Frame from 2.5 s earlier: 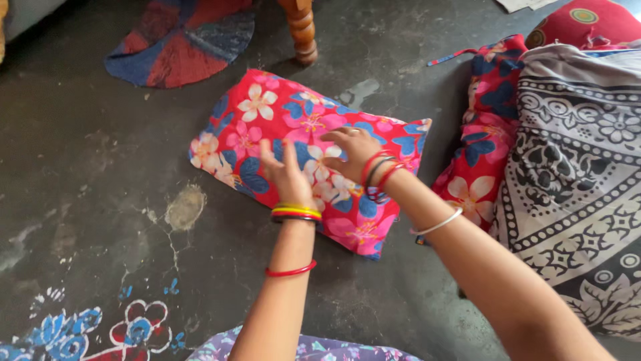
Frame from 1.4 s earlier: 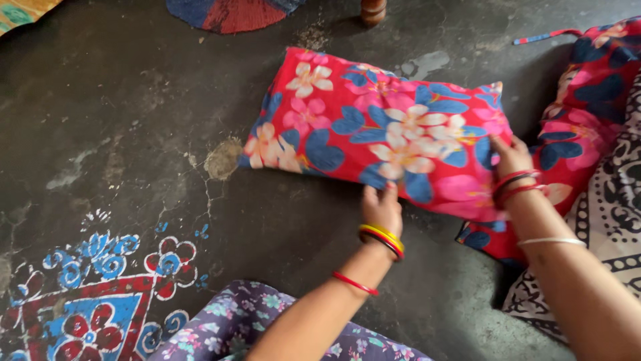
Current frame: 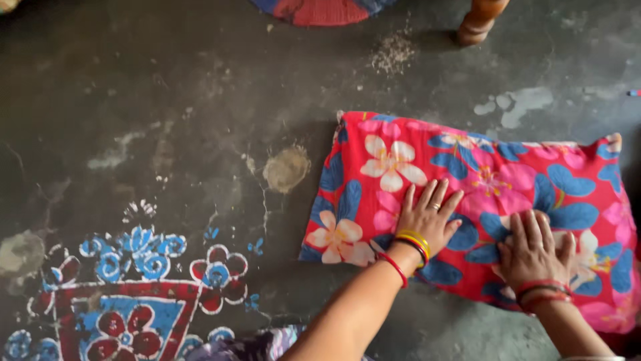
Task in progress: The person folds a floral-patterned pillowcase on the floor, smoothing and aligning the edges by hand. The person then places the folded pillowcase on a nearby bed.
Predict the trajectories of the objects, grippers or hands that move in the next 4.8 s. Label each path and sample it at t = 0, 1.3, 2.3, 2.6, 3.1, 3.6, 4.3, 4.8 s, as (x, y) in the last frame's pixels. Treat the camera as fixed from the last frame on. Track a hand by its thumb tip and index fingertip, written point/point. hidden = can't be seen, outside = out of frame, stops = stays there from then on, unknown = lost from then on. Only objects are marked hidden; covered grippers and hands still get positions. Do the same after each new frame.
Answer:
red floral pillow in pillowcase: (471, 213) (488, 228) (439, 236) (431, 233) (475, 243) (429, 241) (507, 207) outside
left hand: (458, 223)/(457, 191) (449, 204)/(447, 195) (496, 223)/(496, 202) (488, 214)/(483, 201) (539, 192)/(541, 188) (528, 188)/(498, 133) (450, 47)/(432, 42) outside
right hand: (500, 250)/(514, 220) (510, 206)/(527, 200) (546, 225)/(550, 201) (522, 212)/(532, 201) (620, 160)/(630, 164) (550, 227)/(542, 230) (587, 165)/outside outside

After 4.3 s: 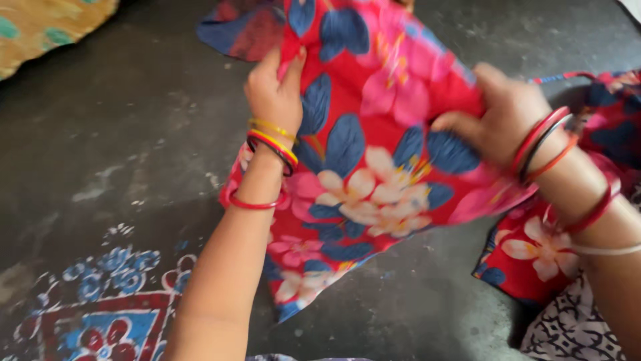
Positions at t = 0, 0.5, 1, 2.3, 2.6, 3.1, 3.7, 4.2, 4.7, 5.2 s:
red floral pillow in pillowcase: (366, 160) (368, 94) (393, 157) (403, 194) (400, 189) (401, 179) (402, 183) (387, 205) (392, 212) (395, 213)
left hand: (302, 46)/(295, 45) outside outside (422, 194)/(415, 165) (428, 184)/(429, 157) (427, 176)/(428, 147) (383, 218)/(375, 204) (387, 158)/(379, 153) (331, 212)/(315, 192) (337, 203)/(329, 198)
right hand: (435, 124)/(479, 93) outside outside (452, 195)/(467, 165) (443, 185)/(444, 156) (434, 167)/(436, 143) (409, 206)/(406, 200) (430, 166)/(432, 157) (403, 210)/(396, 187) (399, 193)/(401, 178)

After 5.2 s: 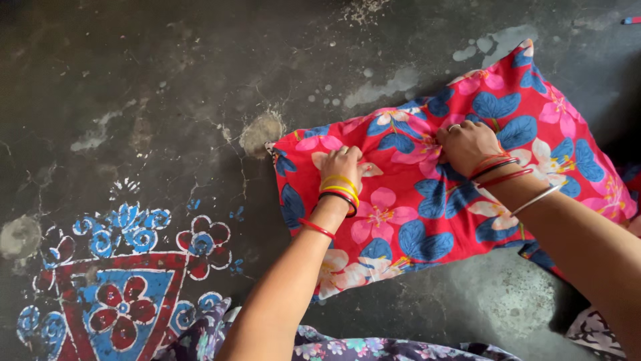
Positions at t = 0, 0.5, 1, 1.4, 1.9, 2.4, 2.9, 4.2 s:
red floral pillow in pillowcase: (436, 180) (441, 158) (472, 115) (489, 122) (474, 130) (473, 81) (455, 163) (474, 149)
left hand: (368, 165)/(358, 159) (380, 114)/(378, 110) (393, 165)/(387, 162) (420, 107)/(419, 71) (404, 132)/(390, 88) (399, 75)/(407, 42) (414, 157)/(408, 134) (426, 119)/(427, 102)
right hand: (440, 157)/(445, 139) (507, 96)/(512, 92) (491, 172)/(492, 161) (502, 144)/(519, 132) (534, 139)/(556, 78) (628, 72)/outside (544, 166)/(545, 136) (618, 97)/(626, 91)

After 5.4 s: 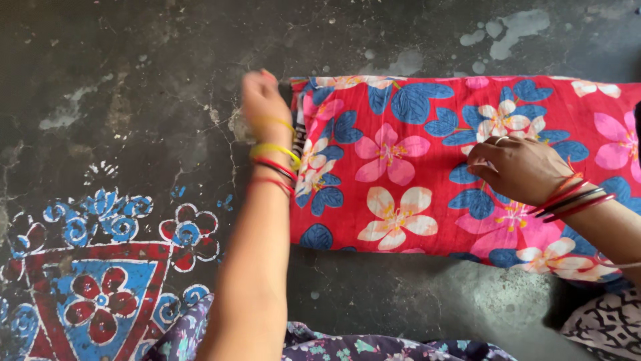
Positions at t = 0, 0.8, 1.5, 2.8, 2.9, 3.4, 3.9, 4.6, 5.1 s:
red floral pillow in pillowcase: (461, 170) (450, 167) (449, 162) (441, 179) (441, 178) (451, 176) (506, 172) (411, 180) (407, 175)
left hand: (265, 77)/(269, 80) (291, 64)/(287, 72) (398, 147)/(384, 135) (444, 182)/(435, 143) (442, 178)/(434, 146) (446, 153)/(443, 151) (504, 110)/(497, 108) (495, 180)/(497, 152) (489, 169)/(501, 133)
right hand: (475, 168)/(474, 163) (452, 161)/(450, 145) (443, 151)/(452, 131) (489, 174)/(497, 130) (487, 171)/(492, 138) (504, 147)/(503, 140) outside (536, 179)/(541, 139) (509, 176)/(514, 140)

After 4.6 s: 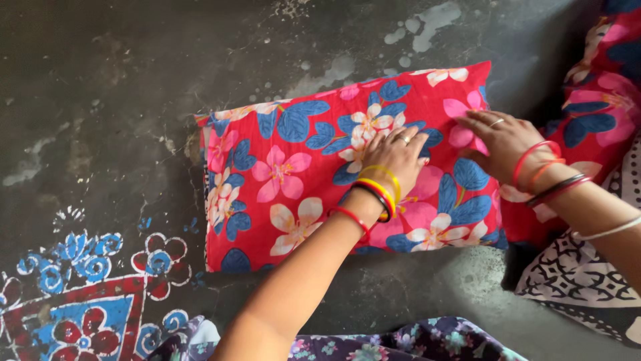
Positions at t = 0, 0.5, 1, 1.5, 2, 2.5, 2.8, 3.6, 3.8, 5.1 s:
left hand: (424, 163)/(422, 137) (426, 153)/(430, 118) (443, 121)/(439, 110) (458, 105)/(441, 80) (444, 123)/(441, 93) (358, 147)/(342, 117) (321, 173)/(303, 144) (326, 170)/(310, 144) (323, 170)/(309, 146) (304, 156)/(298, 151)
right hand: (465, 156)/(462, 119) (448, 157)/(446, 123) (487, 124)/(484, 115) (472, 117)/(480, 105) (448, 128)/(465, 94) (434, 149)/(435, 114) (404, 165)/(403, 133) (379, 184)/(383, 141) (379, 185)/(382, 141) (391, 140)/(394, 129)

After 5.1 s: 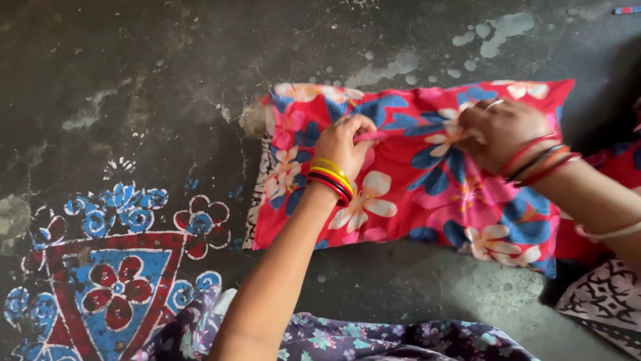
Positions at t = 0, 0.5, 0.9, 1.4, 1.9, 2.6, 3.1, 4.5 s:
red floral pillow in pillowcase: (413, 168) (435, 150) (441, 172) (443, 155) (423, 174) (420, 173) (417, 176) (445, 169)
left hand: (373, 137)/(369, 131) (400, 115)/(398, 109) (402, 124)/(407, 117) (408, 108)/(408, 101) (389, 118)/(383, 99) (456, 163)/(461, 143) (466, 147)/(463, 149) (441, 118)/(439, 113)
right hand: (463, 134)/(467, 123) (516, 110)/(521, 111) (517, 130)/(525, 120) (533, 107)/(537, 103) (506, 122)/(510, 117) (474, 177)/(479, 151) (487, 172)/(501, 158) (519, 132)/(528, 130)

